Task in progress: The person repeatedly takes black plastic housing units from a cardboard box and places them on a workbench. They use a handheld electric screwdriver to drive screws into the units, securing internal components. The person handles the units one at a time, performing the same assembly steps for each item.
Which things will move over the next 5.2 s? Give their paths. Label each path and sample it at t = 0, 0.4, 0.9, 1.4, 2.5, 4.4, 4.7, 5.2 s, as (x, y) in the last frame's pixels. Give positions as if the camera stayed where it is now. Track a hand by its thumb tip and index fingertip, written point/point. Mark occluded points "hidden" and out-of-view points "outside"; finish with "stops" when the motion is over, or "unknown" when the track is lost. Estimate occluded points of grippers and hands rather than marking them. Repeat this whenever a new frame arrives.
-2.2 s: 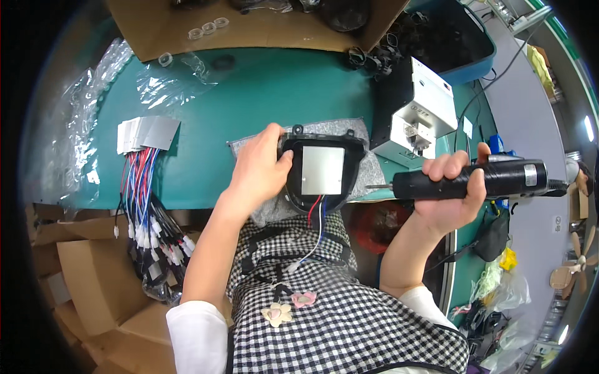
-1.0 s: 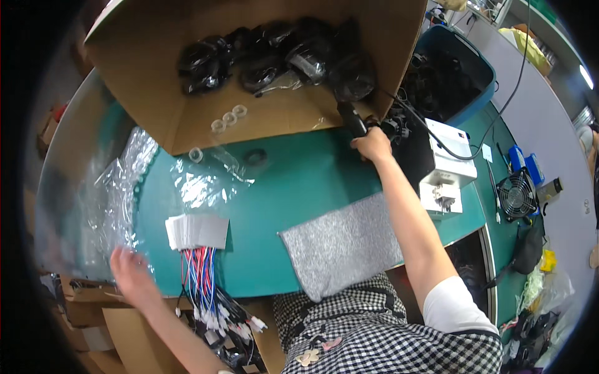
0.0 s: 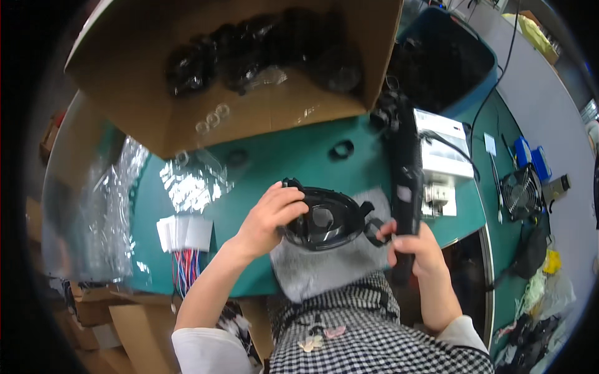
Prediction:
black electric screwdriver: (405, 206) (397, 215) (396, 211) (393, 223) (375, 219) (449, 230) (514, 212) (494, 176)
black plastic housing: (323, 219) (317, 234) (312, 229) (317, 236) (316, 236) (321, 244) stops
square metal plate with wires: hidden hidden hidden hidden hidden hidden (146, 205) (306, 263)
small clear lens: (182, 157) (182, 157) (182, 157) (180, 156) (318, 238) (322, 244) stops
small black plastic ring: (376, 232) (383, 228) (386, 224) (382, 235) hidden (322, 245) stops
left hand: (287, 219)/(302, 206) (342, 265)/(323, 227) (297, 266)/(316, 257) (188, 158)/(177, 161) (309, 235)/(306, 232) (200, 257)/(201, 220) (171, 213)/(146, 174) (319, 295)/(297, 234)
right hand: (393, 243)/(385, 230) (392, 238)/(401, 224) (392, 238)/(396, 221) (387, 246)/(399, 227) (376, 240)/(390, 218) (423, 247)/(434, 200) (501, 197)/(529, 169) (467, 177)/(483, 137)

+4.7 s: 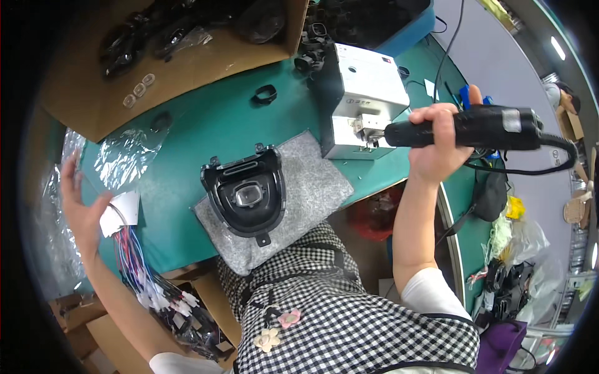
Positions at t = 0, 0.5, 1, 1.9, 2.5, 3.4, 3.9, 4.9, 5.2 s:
black electric screwdriver: (461, 129) (429, 94) (368, 123) (324, 118) (458, 114) (255, 130) (214, 154) (261, 116) (288, 141)
black plastic housing: (246, 194) (246, 194) (248, 198) (249, 201) (244, 196) (256, 195) (255, 196) (193, 339) hidden
square metal plate with wires: (77, 187) (222, 210) (249, 190) (252, 189) (247, 189) (252, 188) (251, 191) hidden hidden
small black plastic ring: (265, 94) (265, 94) (265, 94) (265, 94) (265, 94) (265, 94) (265, 94) (253, 130) (286, 166)
left hand: (99, 191)/(74, 154) (244, 248)/(209, 178) (264, 213)/(244, 166) (266, 211)/(248, 170) (265, 208)/(240, 166) (265, 210)/(231, 171) (264, 211)/(231, 172) (182, 345)/(189, 338) (114, 336)/(116, 333)
right hand: (440, 110)/(470, 86) (395, 95)/(411, 58) (304, 141)/(337, 79) (260, 179)/(256, 119) (434, 97)/(457, 78) (210, 167)/(236, 93) (208, 212)/(187, 134) (255, 138)/(260, 119) (286, 167)/(293, 144)

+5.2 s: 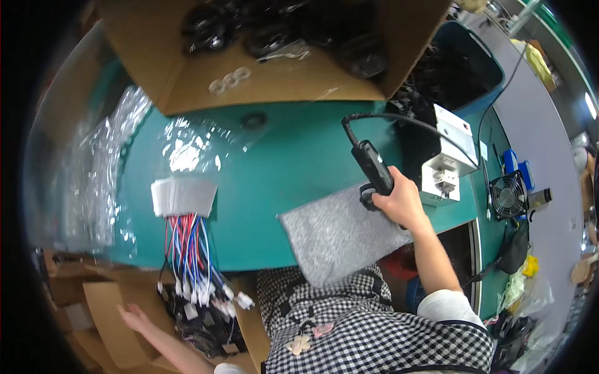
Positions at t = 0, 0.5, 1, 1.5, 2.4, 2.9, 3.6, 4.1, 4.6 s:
black electric screwdriver: (377, 176) (355, 192) (355, 174) (399, 193) (394, 209) (394, 197) (392, 197) (403, 192) (340, 200)
black plastic housing: (362, 56) (362, 52) (296, 75) (341, 210) (345, 195) (345, 195) (341, 200) (340, 196) (339, 203)
small clear lens: (217, 87) (217, 87) (217, 87) (217, 87) (204, 97) (325, 192) (344, 200) (342, 198) hidden
small black plastic ring: (369, 196) (375, 199) (382, 202) (389, 205) (387, 208) (387, 209) (386, 210) (389, 205) hidden
left hand: (117, 309)/(118, 305) (370, 72)/(355, 40) (272, 80)/(268, 72) (332, 240)/(323, 216) (200, 96)/(195, 97) (319, 182)/(311, 177) (341, 191)/(339, 187) (348, 225)/(348, 206) (344, 231)/(328, 194)
right hand: (372, 198)/(380, 179) (355, 207)/(370, 189) (356, 193)/(370, 180) (394, 216)/(402, 198) (393, 228)/(399, 213) (392, 218)/(398, 205) (390, 219)/(399, 203) (392, 218)/(399, 200) (360, 210)/(350, 187)

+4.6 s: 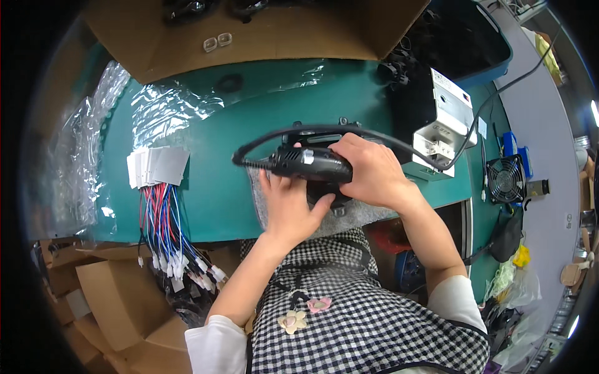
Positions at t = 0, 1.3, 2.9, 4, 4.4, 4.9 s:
black electric screwdriver: (323, 165) (430, 180) (483, 160) (438, 114) (415, 118) (413, 119)
square metal plate with wires: (170, 165) (171, 165) (330, 157) (338, 158) stops
left hand: (327, 200)/(311, 158) (183, 188)/(177, 137) (332, 183)/(326, 134) (338, 182)/(334, 141) stops
right hand: (345, 178)/(335, 152) (411, 196)/(414, 158) (457, 152)/(476, 117) (383, 153)/(376, 90) (371, 157)/(368, 107) (378, 155)/(386, 114)

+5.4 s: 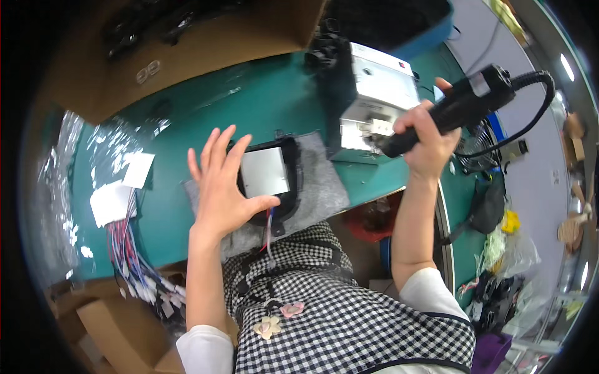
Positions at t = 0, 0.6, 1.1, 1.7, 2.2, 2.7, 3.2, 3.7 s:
black electric screwdriver: (447, 112) (307, 129) (259, 137) (409, 176) (349, 92) (321, 75) (325, 74) (319, 66)
black plastic housing: (267, 180) (274, 182) (269, 186) (75, 284) hidden hidden hidden hidden
black plastic housing: (176, 24) (176, 24) (176, 24) (176, 24) (176, 24) (176, 24) (177, 29) (249, 181)
left hand: (271, 199)/(251, 145) (278, 203)/(254, 152) (277, 205)/(254, 158) (88, 284)/(72, 265) (141, 332)/(143, 326) (181, 54)/(168, 35) (161, 42)/(159, 43) (233, 210)/(223, 193)
right hand: (416, 110)/(438, 82) (253, 152)/(293, 78) (259, 208)/(220, 142) (408, 165)/(430, 103) (317, 93)/(331, 84) (300, 82)/(308, 78) (299, 74)/(313, 70) (302, 65)/(313, 69)

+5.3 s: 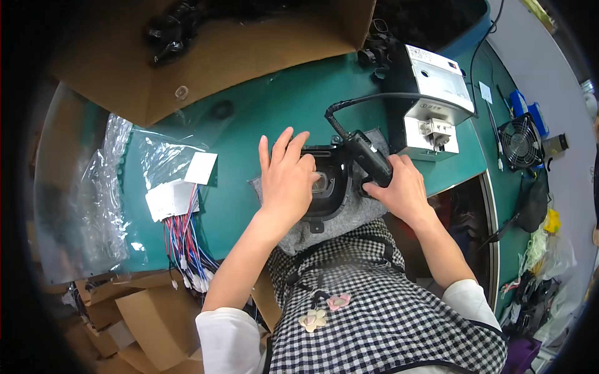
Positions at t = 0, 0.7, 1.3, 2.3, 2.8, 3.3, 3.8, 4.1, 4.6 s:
black electric screwdriver: (372, 160) (339, 172) (364, 162) (379, 171) (429, 167) (435, 165) (515, 135) (504, 135) (481, 134)
square metal plate with wires: (200, 167) (200, 167) (200, 167) (200, 167) (200, 167) (203, 169) (117, 199) (267, 194) (317, 177)
small black plastic ring: (367, 187) (342, 184) (315, 180) (317, 183) (315, 183) (315, 183) (315, 183) (315, 183) hidden
left hand: (312, 175)/(308, 172) (317, 208)/(292, 174) (319, 202)/(292, 167) (324, 194)/(309, 173) (231, 179)/(220, 159) (202, 186)/(202, 151) (103, 217)/(111, 168) (284, 222)/(258, 164) (325, 195)/(311, 155)
right hand: (372, 186)/(389, 163) (348, 197)/(346, 166) (357, 198)/(358, 152) (358, 199)/(362, 166) (398, 178)/(418, 133) (406, 198)/(406, 138) (492, 121)/(520, 101) (479, 150)/(490, 87) (455, 133)/(474, 88)

